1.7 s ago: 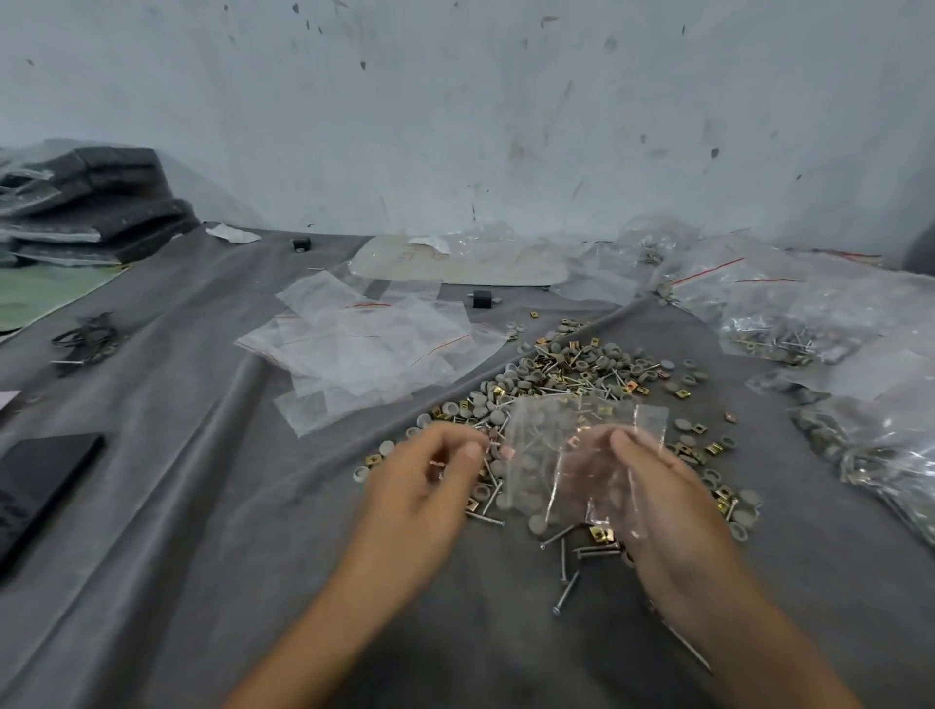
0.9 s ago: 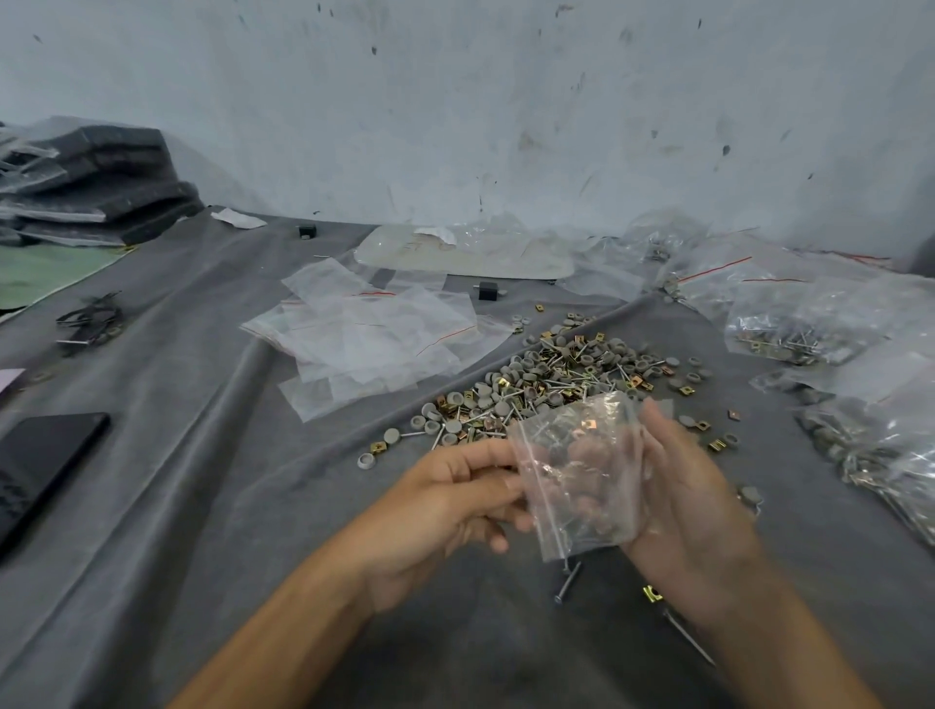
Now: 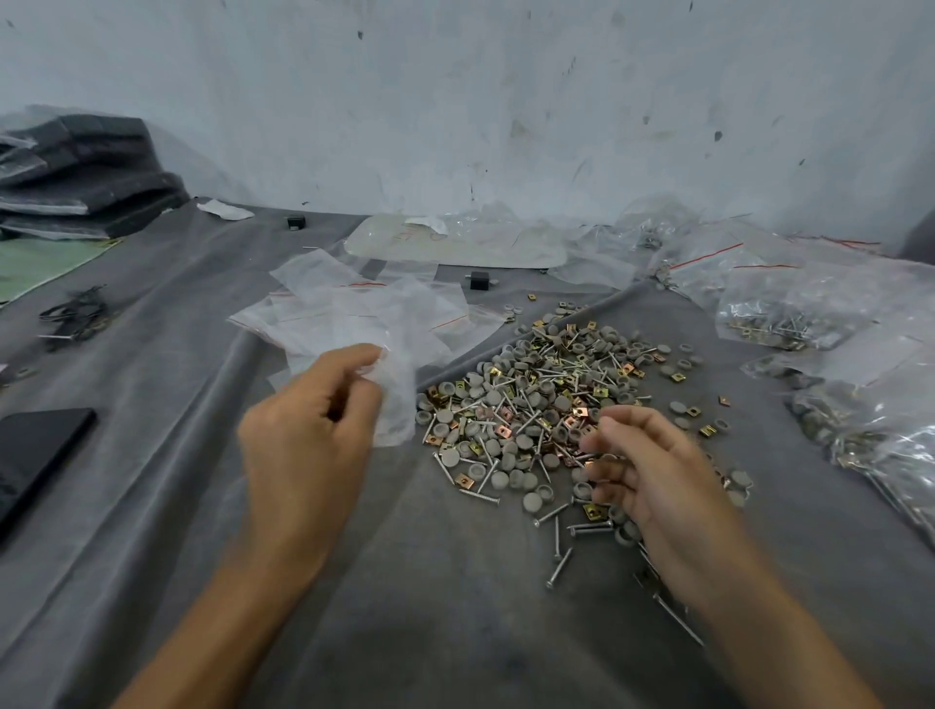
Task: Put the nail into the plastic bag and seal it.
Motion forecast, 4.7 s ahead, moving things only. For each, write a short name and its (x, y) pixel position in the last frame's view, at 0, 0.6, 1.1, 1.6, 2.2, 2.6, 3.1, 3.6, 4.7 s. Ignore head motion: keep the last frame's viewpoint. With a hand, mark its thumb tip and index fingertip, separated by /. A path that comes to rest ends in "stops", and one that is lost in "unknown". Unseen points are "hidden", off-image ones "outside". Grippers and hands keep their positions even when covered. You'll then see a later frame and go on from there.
small clear zip bag: (377, 395) (406, 458) (394, 432) (408, 446) (418, 482) (464, 478) (462, 477) (470, 477) (476, 503)
left hand: (356, 376)/(381, 348) (395, 430)/(424, 422) (453, 456)/(469, 427) (453, 456)/(489, 436) (460, 463)/(507, 449) (444, 454)/(492, 440) (444, 449)/(493, 439) (449, 454)/(500, 443) (476, 477)/(532, 464)
right hand: (598, 423)/(589, 417) (532, 486)/(507, 459) (525, 492)/(499, 458) (523, 501)/(515, 490) (497, 503)/(489, 483) (538, 456)/(522, 437) (527, 502)/(529, 486) (539, 490)/(537, 495) (524, 480)/(504, 460)

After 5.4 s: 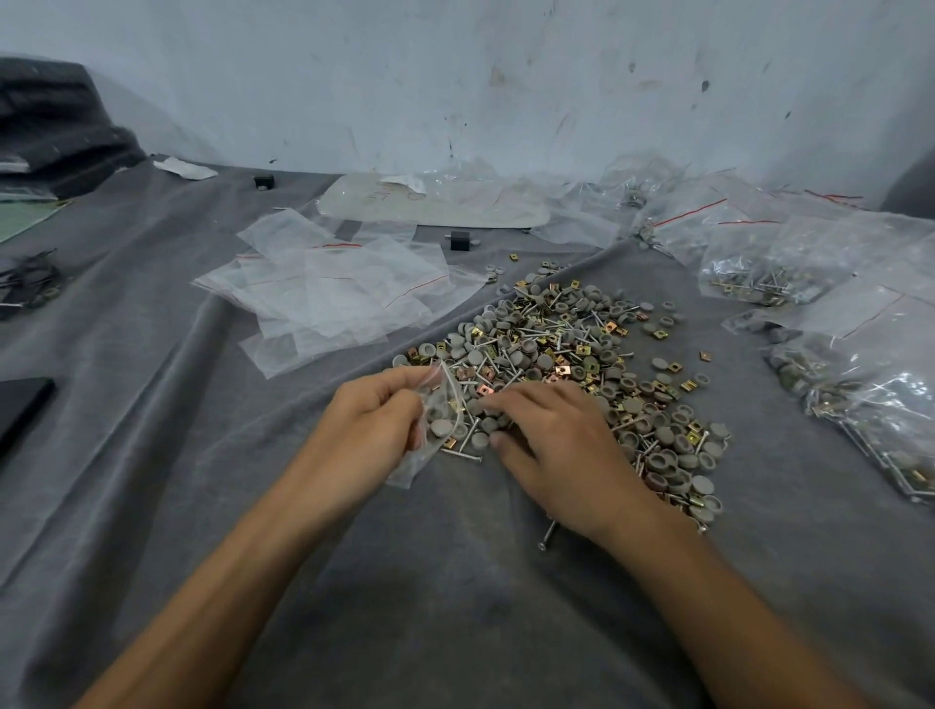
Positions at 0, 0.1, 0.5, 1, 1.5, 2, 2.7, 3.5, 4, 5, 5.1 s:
small clear zip bag: (432, 421) (431, 420) (437, 423) (448, 430) (464, 460) (455, 433) (449, 427) (465, 443) (465, 459) (465, 448) (466, 448)
left hand: (407, 398)/(448, 372) (407, 398)/(451, 371) (411, 399)/(453, 371) (427, 408)/(470, 383) (453, 439)/(510, 421) (435, 405)/(481, 386) (423, 405)/(464, 375) (441, 419)/(486, 393) (454, 436)/(494, 410) (448, 428)/(489, 397) (447, 428)/(489, 396)
right hand: (493, 430)/(476, 399) (490, 434)/(477, 393) (496, 441)/(500, 433) (512, 454)/(502, 447) (501, 448)/(489, 422) (568, 403)/(554, 386) (568, 460)/(580, 465) (562, 402)/(553, 399) (479, 445)/(495, 444) (553, 463)/(559, 464) (552, 465)/(552, 464)

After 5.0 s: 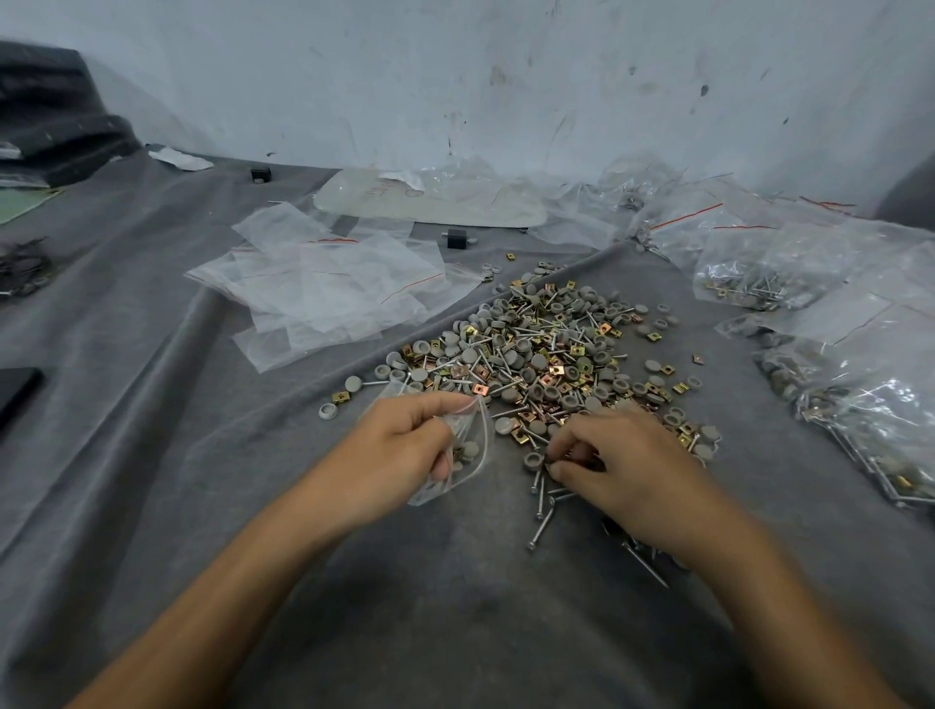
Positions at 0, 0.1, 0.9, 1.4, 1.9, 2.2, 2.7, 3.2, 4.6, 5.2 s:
right hand: (544, 463)/(551, 464) (543, 465)/(544, 464) (487, 457)/(487, 452) (545, 409)/(535, 399) (520, 410)/(513, 378) (503, 476)/(478, 456) (558, 412)/(525, 395) (488, 433)/(478, 413) (494, 439)/(489, 437) (486, 431)/(479, 424)

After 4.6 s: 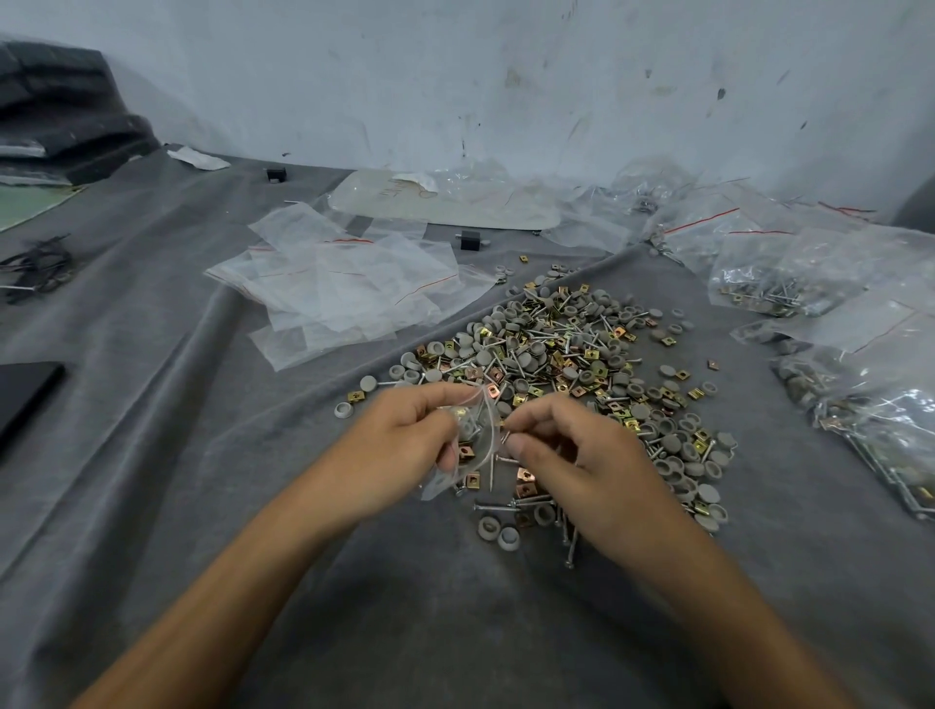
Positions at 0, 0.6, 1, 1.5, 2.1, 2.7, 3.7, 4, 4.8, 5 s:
small clear zip bag: (467, 437) (470, 451) (473, 453) (474, 444) (475, 444) (468, 438) (327, 362) (411, 377) (464, 418) (460, 413)
long silver nail: (497, 507) (497, 507) (497, 507) (497, 507) (497, 507) (497, 507) (489, 510) (502, 463) hidden hidden
left hand: (450, 417)/(505, 389) (458, 427)/(505, 408) (460, 430)/(501, 402) (454, 422)/(496, 397) (457, 421)/(497, 395) (448, 414)/(492, 395) (305, 313)/(319, 285) (391, 356)/(427, 337) (437, 399)/(479, 375) (431, 395)/(472, 371)
right hand: (510, 442)/(505, 439) (503, 434)/(495, 426) (493, 440)/(507, 444) (538, 444)/(532, 444) (530, 432)/(524, 440) (513, 465)/(512, 468) (497, 495)/(501, 508) (513, 460)/(519, 478) (525, 480)/(523, 479) (532, 494)/(531, 499)

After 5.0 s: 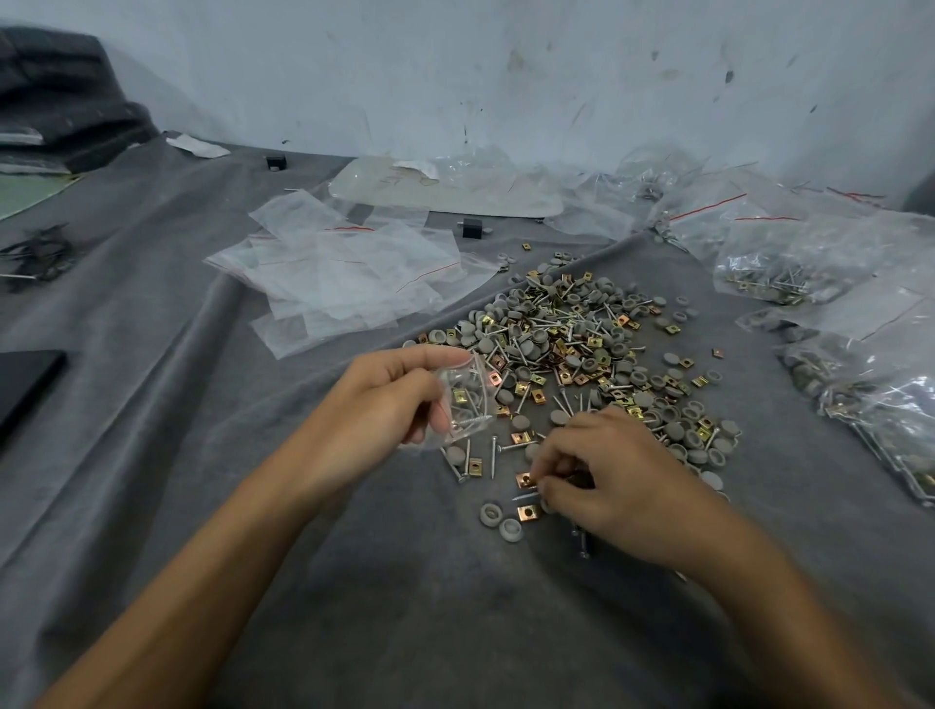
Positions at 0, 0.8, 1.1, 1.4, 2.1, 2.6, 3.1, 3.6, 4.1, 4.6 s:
small clear zip bag: (462, 401) (469, 412) (472, 417) (478, 435) (474, 423) (481, 430) (475, 435) (476, 423) stops
long silver nail: (526, 497) (552, 502) (539, 443) (528, 427) hidden hidden hidden hidden hidden hidden
long silver nail: hidden hidden (534, 500) (534, 500) (526, 504) (519, 417) hidden hidden hidden hidden
long silver nail: hidden hidden hidden hidden hidden hidden hidden hidden (562, 498) (529, 480)
left hand: (433, 382)/(474, 358) (445, 389)/(487, 366) (446, 393)/(491, 372) (461, 412)/(507, 390) (451, 400)/(494, 375) (457, 409)/(503, 384) (459, 411)/(506, 386) (450, 403)/(497, 377) stops
right hand: (534, 481)/(534, 486) (544, 508)/(546, 494) (547, 447)/(551, 450) (517, 438)/(504, 427) (529, 496)/(519, 501) (533, 417)/(529, 421) (505, 440)/(487, 404) (562, 519)/(557, 476) (564, 527)/(562, 480) (531, 478)/(545, 480)

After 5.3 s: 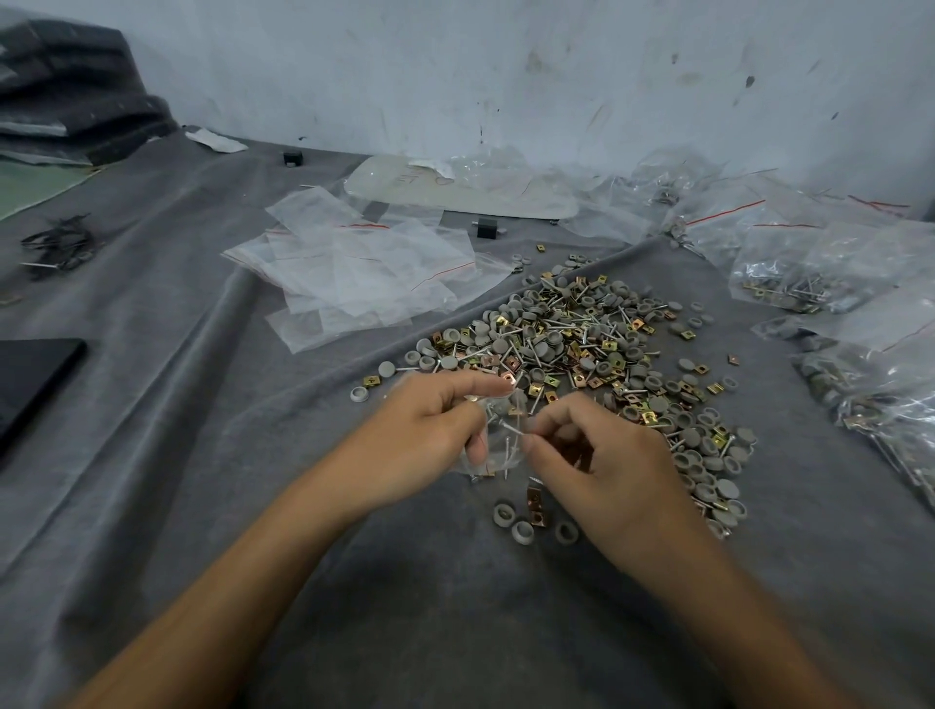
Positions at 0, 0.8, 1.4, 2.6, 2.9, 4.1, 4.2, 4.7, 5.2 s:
small clear zip bag: (494, 434) (492, 431) (490, 424) (341, 359) (358, 362) (513, 425) (507, 408) (509, 418) (529, 451)
left hand: (477, 408)/(523, 383) (474, 405)/(520, 380) (463, 399)/(507, 372) (279, 341)/(303, 284) (333, 321)/(354, 291) (549, 513)/(521, 399) (523, 444)/(499, 409) (478, 356)/(471, 352) (501, 376)/(508, 380)
right hand: (523, 442)/(526, 444) (557, 419)/(557, 430) (539, 431)/(526, 423) (515, 465)/(516, 468) (531, 456)/(533, 457) (556, 418)/(515, 384) (567, 415)/(517, 381) (541, 412)/(535, 358) (564, 402)/(544, 391)

